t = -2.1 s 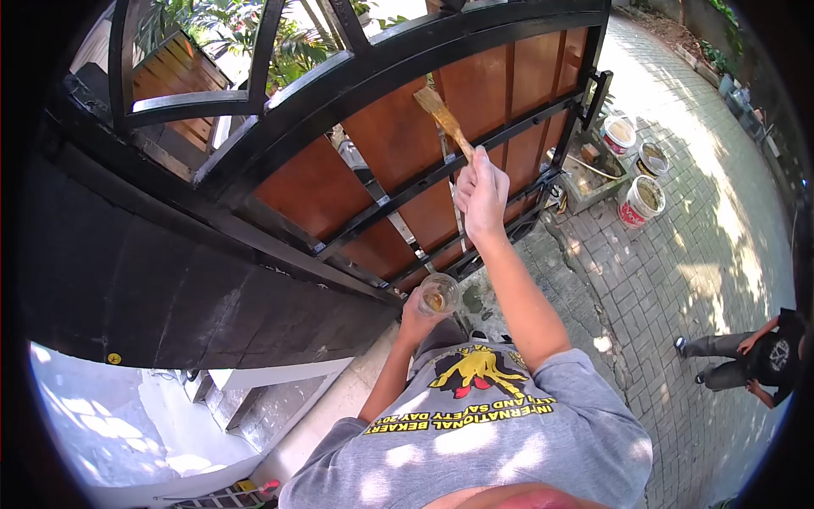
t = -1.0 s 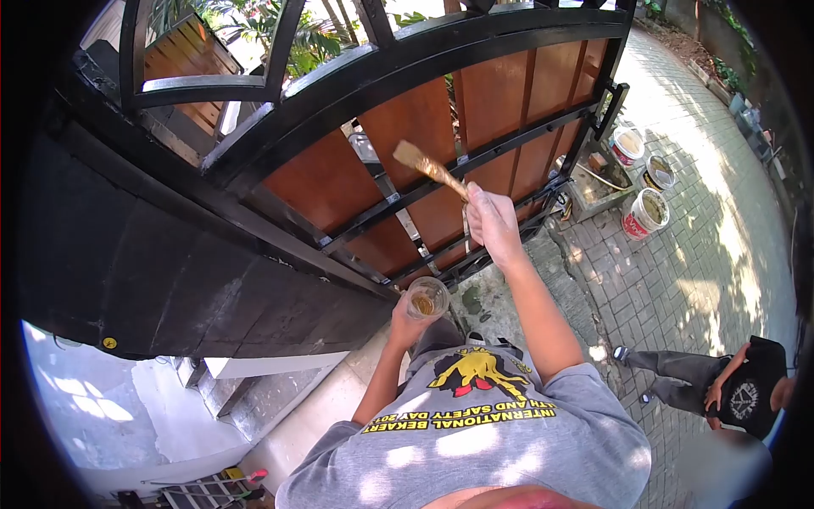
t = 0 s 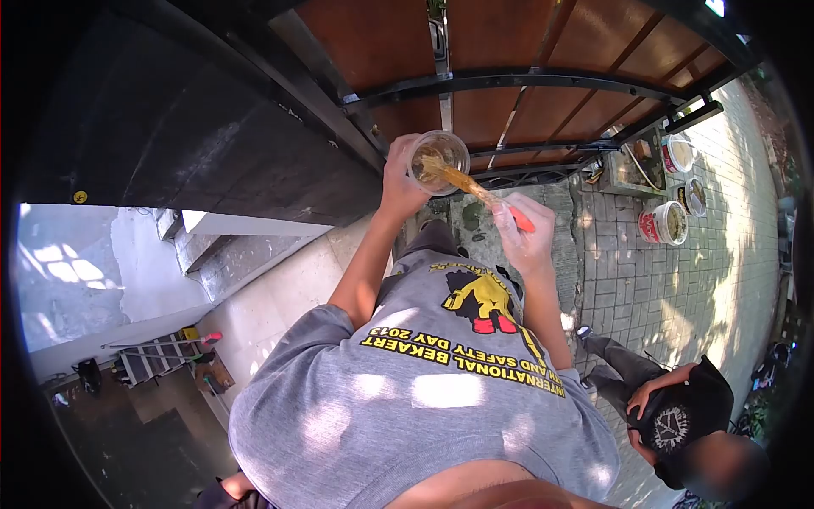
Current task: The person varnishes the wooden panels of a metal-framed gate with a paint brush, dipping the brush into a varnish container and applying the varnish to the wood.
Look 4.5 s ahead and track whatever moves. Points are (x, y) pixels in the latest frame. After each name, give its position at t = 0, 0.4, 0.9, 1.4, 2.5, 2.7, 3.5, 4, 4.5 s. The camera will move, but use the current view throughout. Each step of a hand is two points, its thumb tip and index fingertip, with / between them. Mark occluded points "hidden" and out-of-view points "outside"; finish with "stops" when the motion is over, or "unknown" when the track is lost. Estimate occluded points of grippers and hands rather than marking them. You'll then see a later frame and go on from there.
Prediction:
wooden paint brush with red handle tip: (476, 190) (458, 194) (510, 183) (612, 127) (661, 54) (601, 62) (586, 90) (591, 92) (608, 89)
clear plastic varnish cup: (438, 163) (439, 174) (442, 168) (469, 164) (474, 173) (459, 172) (463, 179) (449, 182) (447, 185)
left hand: (450, 178)/(432, 142) (451, 187)/(436, 151) (460, 181)/(447, 146) (486, 188)/(469, 147) (488, 195)/(479, 155) (473, 195)/(463, 160) (476, 203)/(467, 165) (465, 205)/(455, 168) (461, 209)/(451, 175)
right hand: (491, 207)/(494, 204) (459, 202)/(473, 210) (550, 189)/(531, 212) (633, 164)/(609, 164) (674, 76)/(650, 82) (615, 87)/(599, 103) (598, 101)/(587, 117) (603, 107)/(598, 123) (616, 97)/(597, 116)

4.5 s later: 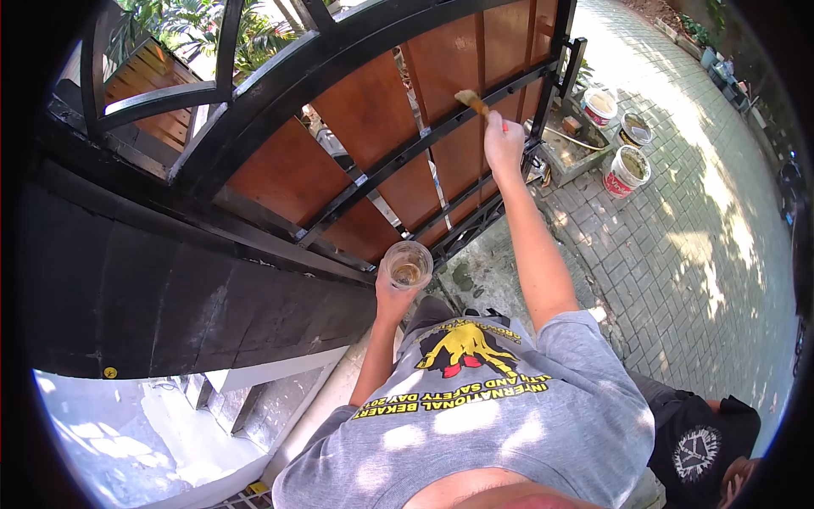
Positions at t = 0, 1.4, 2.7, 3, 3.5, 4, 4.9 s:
wooden paint brush with red handle tip: (482, 109) (491, 100) (476, 95) (463, 64) (470, 61) (468, 60) (459, 77)
right hand: (491, 111)/(488, 137) (498, 109)/(490, 132) (481, 96)/(476, 120) (474, 74)/(472, 101) (491, 72)/(483, 98) (488, 73)/(480, 95) (478, 92)/(472, 116)

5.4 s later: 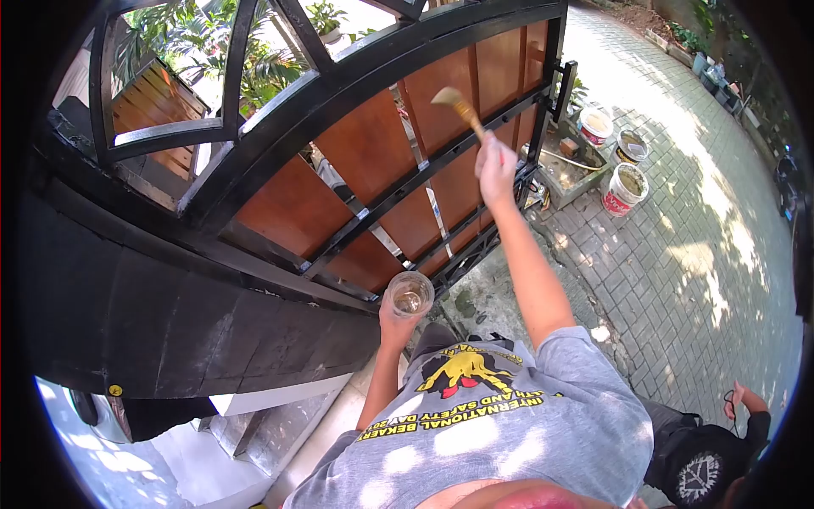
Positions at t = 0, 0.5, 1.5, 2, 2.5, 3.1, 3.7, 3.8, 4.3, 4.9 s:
wooden paint brush with red handle tip: (471, 118) (459, 133) (454, 154) (450, 154) (480, 137) (558, 228) (559, 179) (535, 178) (506, 187) (530, 229)
clear plastic varnish cup: (410, 295) (409, 299) (402, 298) (405, 301) (412, 296) (444, 268) (471, 227) (465, 221) (454, 273) (484, 267)
left hand: (428, 306)/(408, 285) (426, 312)/(407, 289) (423, 309)/(402, 289) (423, 311)/(403, 290) (430, 305)/(411, 283) (467, 286)/(451, 259) (488, 248)/(475, 218) (483, 240)/(468, 213) (481, 281)/(455, 270) (502, 268)/(470, 256)
right hand: (489, 134)/(483, 156) (478, 148)/(473, 171) (462, 173)/(462, 189) (458, 170)/(466, 181) (485, 156)/(486, 169) (578, 245)/(569, 267) (581, 198)/(570, 221) (566, 190)/(556, 212) (533, 187)/(534, 206) (555, 219)/(558, 238)

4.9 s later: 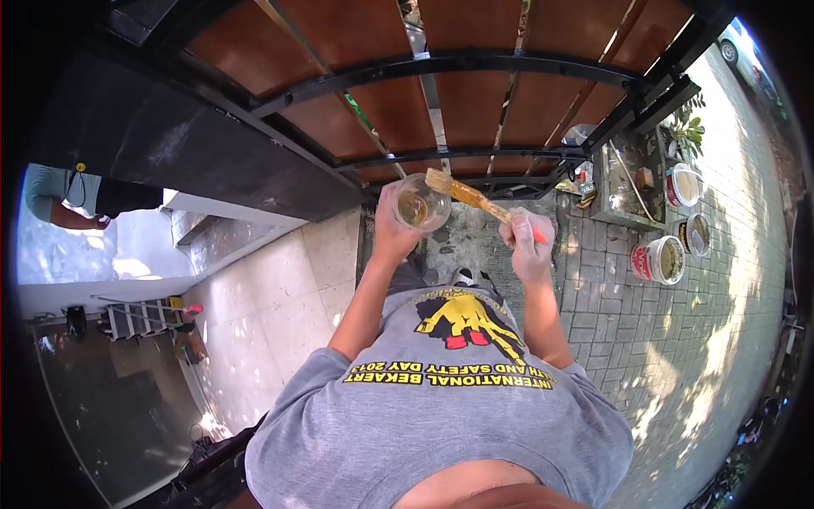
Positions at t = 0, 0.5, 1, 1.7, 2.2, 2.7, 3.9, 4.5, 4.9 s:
wooden paint brush with red handle tip: (481, 202) (458, 242) (477, 235) (508, 230) (518, 238) (475, 227) (475, 234) (459, 241) (462, 244)
clear plastic varnish cup: (420, 204) (444, 216) (458, 215) (472, 211) (499, 223) (460, 219) (455, 227) (440, 226) (438, 224)
left hand: (439, 219)/(414, 183) (456, 224)/(434, 188) (472, 231)/(457, 190) (481, 222)/(475, 189) (500, 238)/(500, 201) (462, 240)/(459, 202) (464, 248)/(460, 209) (450, 246)/(442, 209) (450, 241)/(439, 206)
right hand: (517, 215)/(511, 239) (459, 254)/(476, 263) (481, 249)/(490, 260) (540, 242)/(522, 269) (544, 244)/(527, 270) (487, 226)/(487, 244) (515, 305)/(529, 303) (479, 257)/(476, 242) (476, 266)/(480, 249)

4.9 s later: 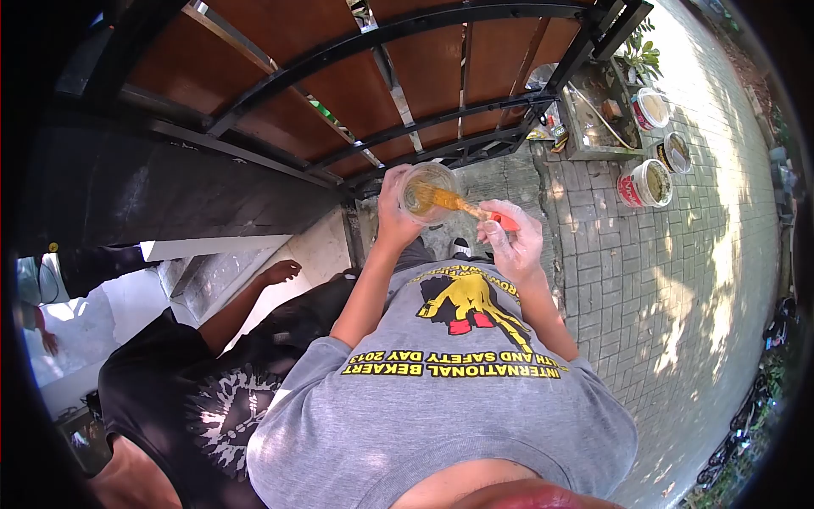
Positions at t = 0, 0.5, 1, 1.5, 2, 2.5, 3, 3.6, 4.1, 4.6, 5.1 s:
wooden paint brush with red handle tip: (463, 205) (452, 210) (470, 200) (481, 187) (537, 72) outside outside outside outside (523, 7) (516, 12)
clear plastic varnish cup: (429, 193) (437, 196) (440, 188) (438, 175) (415, 173) (407, 177) (407, 180) (409, 186) (400, 191) (406, 191) (409, 190)
left hand: (446, 208)/(426, 175) (455, 212)/(439, 177) (457, 204)/(441, 169) (460, 198)/(432, 154) (440, 192)/(412, 162) (434, 194)/(406, 162) (432, 198)/(405, 168) (433, 203)/(409, 172) (426, 206)/(396, 175) (431, 209)/(403, 176) (434, 208)/(407, 175)
right hand: (483, 224)/(483, 205) (457, 232)/(460, 211) (480, 218)/(483, 199) (505, 200)/(502, 184) (588, 102)/(576, 87) outside (527, 14)/(528, 5) outside outside (536, 26)/(540, 13) (527, 26)/(530, 22)

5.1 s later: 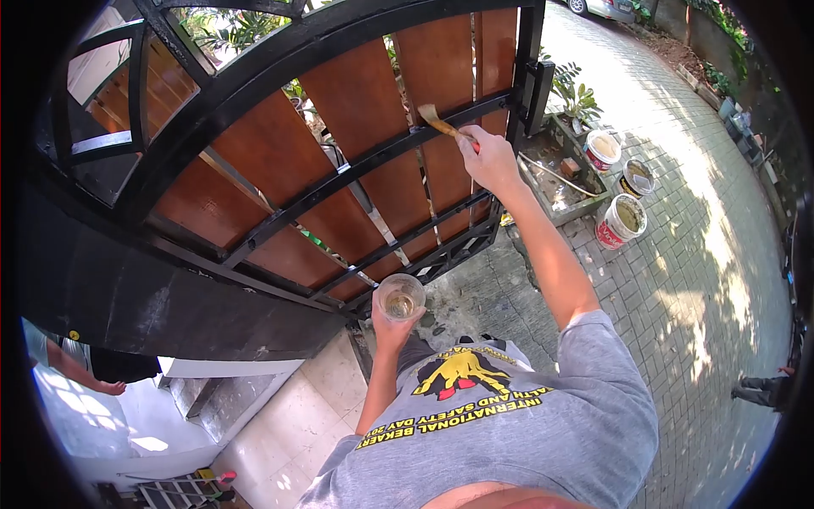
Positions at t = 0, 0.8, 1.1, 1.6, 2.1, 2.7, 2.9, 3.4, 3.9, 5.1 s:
wooden paint brush with red handle tip: (448, 129) (436, 128) (473, 68) (467, 97) (445, 126) (439, 128) (488, 84) (475, 91) (455, 83) (444, 94)
right hand: (458, 138)/(460, 132) (448, 141)/(451, 132) (483, 87)/(486, 86) (482, 108)/(484, 117) (458, 142)/(464, 145) (451, 135)/(456, 142) (495, 100)/(501, 109) (491, 107)/(493, 103) (474, 98)/(475, 93) (456, 114)/(453, 112)

